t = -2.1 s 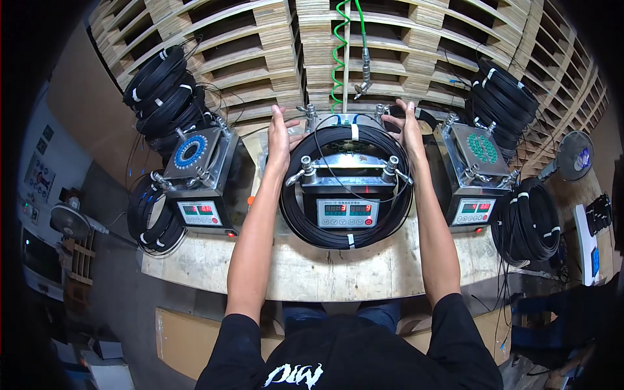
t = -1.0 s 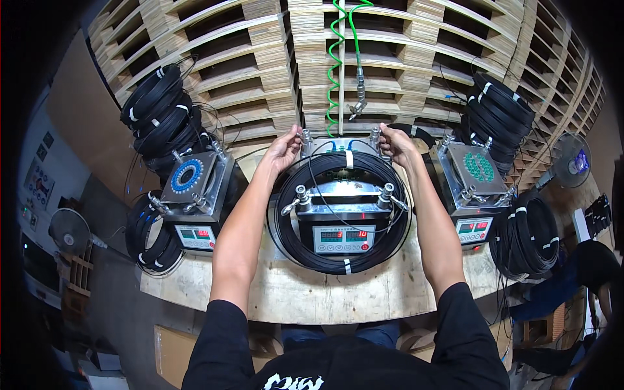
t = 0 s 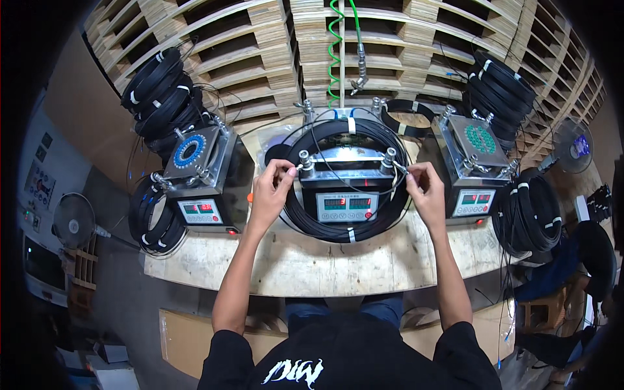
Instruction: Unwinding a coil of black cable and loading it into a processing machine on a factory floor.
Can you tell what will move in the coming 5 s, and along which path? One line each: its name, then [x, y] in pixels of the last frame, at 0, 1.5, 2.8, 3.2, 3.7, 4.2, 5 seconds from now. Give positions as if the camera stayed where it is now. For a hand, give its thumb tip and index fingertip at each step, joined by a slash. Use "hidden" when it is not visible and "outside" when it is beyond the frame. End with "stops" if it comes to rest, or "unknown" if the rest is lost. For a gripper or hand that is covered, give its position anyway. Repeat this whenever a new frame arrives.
left hand: [293, 167]/[289, 168] [307, 223]/[299, 221] [271, 195]/[266, 183] [280, 164]/[276, 151] [279, 166]/[276, 155] [273, 175]/[278, 166] [259, 176]/[265, 166]
right hand: [409, 173]/[411, 168] [412, 191]/[417, 181] [415, 177]/[416, 164] [404, 144]/[397, 135] [402, 146]/[395, 134] [406, 150]/[400, 143] [420, 159]/[403, 153]

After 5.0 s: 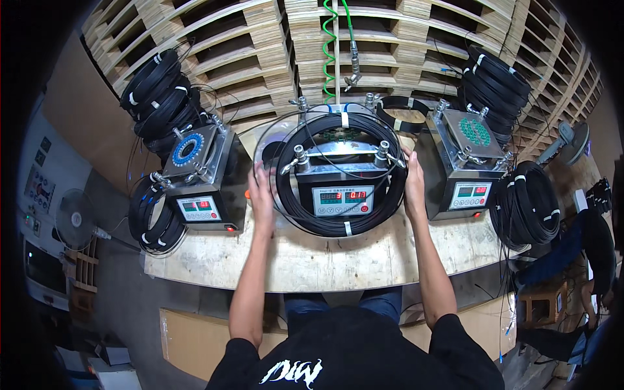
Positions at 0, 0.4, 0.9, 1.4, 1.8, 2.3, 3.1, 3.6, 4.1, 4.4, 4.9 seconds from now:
left hand: [258, 171]/[263, 161] [272, 166]/[277, 154] [276, 180]/[273, 164] [276, 167]/[275, 160] [286, 170]/[283, 169] [245, 106]/[265, 110] [273, 97]/[283, 105] [274, 97]/[287, 107] [273, 94]/[304, 103] [268, 97]/[294, 106] [272, 94]/[293, 102]
right hand: [416, 152]/[400, 147] [390, 182]/[408, 162] [399, 192]/[411, 168] [412, 161]/[414, 154] [399, 160]/[402, 162] [410, 104]/[402, 113] [391, 86]/[380, 94] [389, 85]/[376, 97] [397, 82]/[374, 95] [394, 86]/[372, 97] [399, 88]/[383, 100]

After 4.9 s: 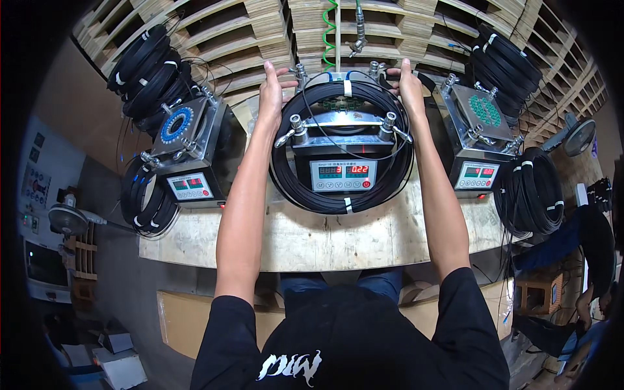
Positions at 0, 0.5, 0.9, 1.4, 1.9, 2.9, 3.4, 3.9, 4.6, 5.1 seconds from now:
left hand: [265, 63]/[288, 71] [276, 61]/[289, 67] [276, 64]/[289, 70] [278, 63]/[297, 72] [279, 64]/[294, 70] [276, 63]/[294, 71] [277, 66]/[295, 70] [272, 68]/[283, 71] [273, 69]/[281, 72] [277, 66]/[284, 68]
right hand: [405, 58]/[387, 70] [405, 59]/[391, 64] [402, 59]/[385, 61] [401, 60]/[386, 63] [406, 62]/[387, 63] [404, 62]/[389, 56] [407, 64]/[398, 56] [407, 63]/[401, 57] [405, 64]/[388, 61] [407, 65]/[396, 62]

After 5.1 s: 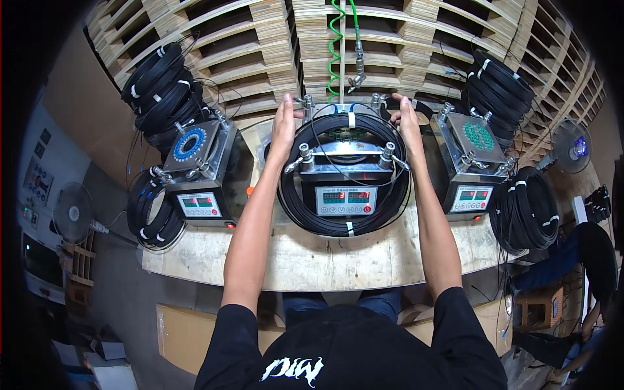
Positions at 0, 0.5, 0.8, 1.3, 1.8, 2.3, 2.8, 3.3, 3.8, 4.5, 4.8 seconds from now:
left hand: [286, 97]/[291, 98] [285, 97]/[290, 93] [283, 99]/[287, 99] [278, 100]/[300, 102] [275, 102]/[293, 104] [274, 104]/[283, 104] [281, 102]/[289, 99] [279, 102]/[285, 99] [282, 102]/[288, 99] stops
right hand: [404, 97]/[394, 93] [406, 99]/[396, 97] [396, 101]/[388, 99] [413, 99]/[397, 98] [412, 100]/[394, 98] [403, 99]/[392, 98] [406, 101]/[400, 98] [404, 100]/[397, 94] [405, 102]/[400, 97] [374, 91]/[384, 104] [383, 92]/[374, 91]

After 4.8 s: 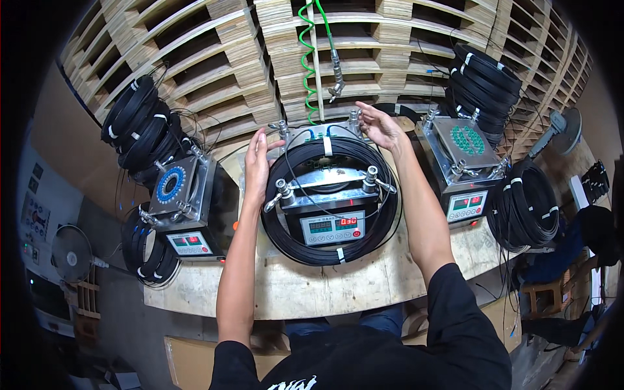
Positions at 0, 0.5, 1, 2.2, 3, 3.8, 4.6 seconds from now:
metal clamp lever: [274, 201] [274, 201] [274, 201] [274, 201] [274, 201] [292, 200] [300, 192]
left hand: [260, 135]/[266, 129] [265, 138]/[264, 130] [268, 138]/[264, 132] [277, 119]/[277, 117] [272, 180]/[265, 172] [301, 199]/[295, 198] [307, 192]/[276, 163]
right hand: [363, 104]/[354, 104] [363, 114]/[366, 105] [341, 100]/[335, 113] [375, 134]/[369, 136] [399, 149]/[395, 145] [389, 180]/[391, 188] [387, 186]/[396, 176]

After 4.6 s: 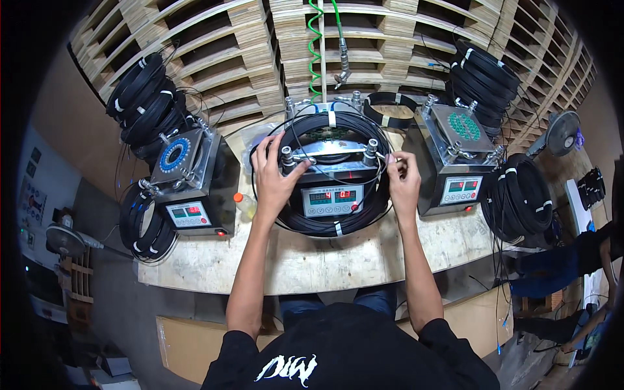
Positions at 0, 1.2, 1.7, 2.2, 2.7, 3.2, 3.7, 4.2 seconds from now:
metal clamp lever: [384, 158] [355, 158] stops
left hand: [309, 163]/[281, 134] [300, 167]/[279, 135] [278, 161]/[278, 135] [308, 104]/[302, 100] [314, 114]/[313, 110] [310, 89]/[308, 97] [271, 147]/[267, 144] [263, 143]/[266, 141]
right hand: [386, 162]/[394, 153] [409, 143]/[399, 136] [336, 109]/[337, 108] [339, 101]/[346, 95] [344, 101]/[351, 101] [349, 101]/[345, 95] [381, 113]/[372, 106] [355, 128]/[364, 115]

